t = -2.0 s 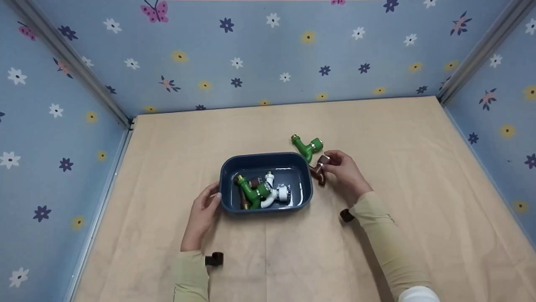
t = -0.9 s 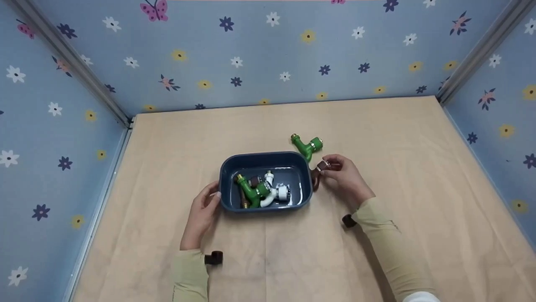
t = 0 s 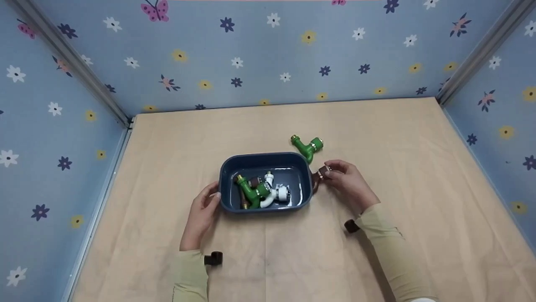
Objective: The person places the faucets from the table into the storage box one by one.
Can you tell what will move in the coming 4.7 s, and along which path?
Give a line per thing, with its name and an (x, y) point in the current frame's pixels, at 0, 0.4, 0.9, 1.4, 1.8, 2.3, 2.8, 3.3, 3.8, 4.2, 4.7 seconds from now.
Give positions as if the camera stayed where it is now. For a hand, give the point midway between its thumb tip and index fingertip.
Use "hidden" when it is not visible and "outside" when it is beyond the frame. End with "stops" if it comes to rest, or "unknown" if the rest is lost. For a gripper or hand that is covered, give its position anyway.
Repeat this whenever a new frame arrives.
brown faucet: (317, 177) (320, 181) (328, 186) (332, 189) (332, 190) (332, 189) (332, 188) (331, 185) (327, 183) (322, 182) (318, 179)
right hand: (319, 165) (324, 170) (335, 176) (339, 181) (340, 181) (340, 180) (340, 179) (338, 176) (336, 175) (330, 173) (326, 170)

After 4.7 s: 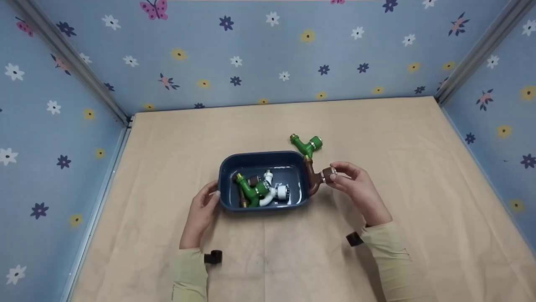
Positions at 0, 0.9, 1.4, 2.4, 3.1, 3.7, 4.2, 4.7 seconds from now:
brown faucet: (317, 178) (307, 178) (300, 180) (293, 183) (286, 184) (284, 185) (281, 186) (279, 187)
right hand: (325, 168) (314, 168) (306, 170) (298, 172) (292, 174) (289, 176) (285, 176) (283, 177)

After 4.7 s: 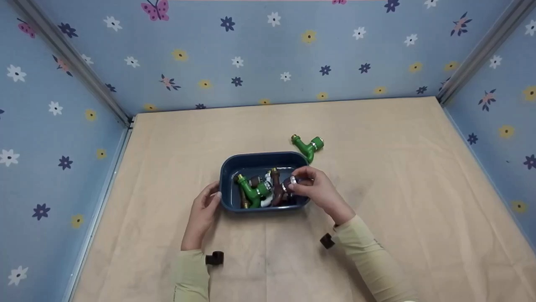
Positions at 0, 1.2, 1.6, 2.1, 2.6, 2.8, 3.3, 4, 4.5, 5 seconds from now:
right hand: (285, 178) (282, 181) (284, 180) (286, 172) (290, 167) (292, 166) (295, 167) (301, 167) (310, 164) (317, 164)

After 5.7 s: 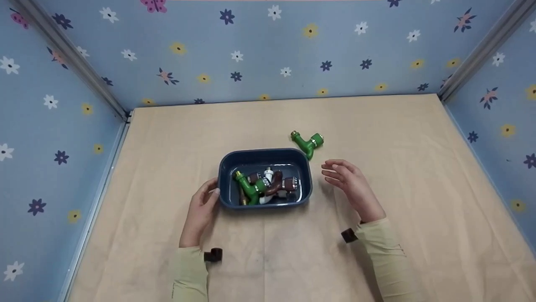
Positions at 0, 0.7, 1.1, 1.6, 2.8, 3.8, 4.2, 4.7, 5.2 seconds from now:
right hand: (324, 160) (328, 161) (332, 158) (332, 153) (327, 139) (321, 131) (317, 129) (313, 133) (311, 137)

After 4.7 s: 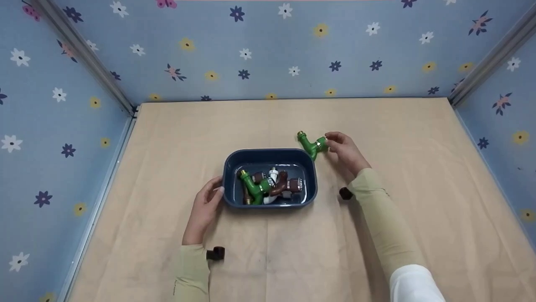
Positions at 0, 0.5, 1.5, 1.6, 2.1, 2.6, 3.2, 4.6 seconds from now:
green faucet: (313, 146) (313, 146) (318, 148) (318, 148) (318, 149) (320, 152) (326, 155) (333, 163)
right hand: (319, 134) (317, 138) (324, 141) (324, 141) (323, 142) (326, 145) (333, 149) (341, 157)

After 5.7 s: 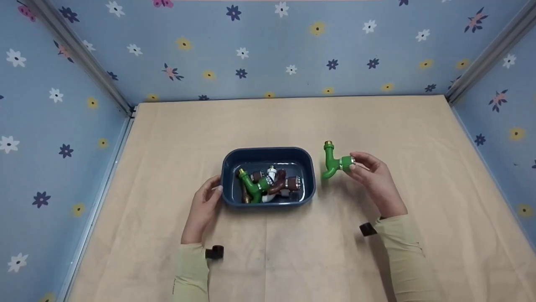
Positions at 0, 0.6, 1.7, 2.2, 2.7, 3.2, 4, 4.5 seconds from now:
green faucet: (334, 163) (331, 163) (321, 165) (311, 169) (302, 171) (295, 171) (277, 177) (271, 178)
right hand: (343, 158) (340, 158) (330, 160) (320, 163) (311, 166) (305, 166) (287, 170) (281, 171)

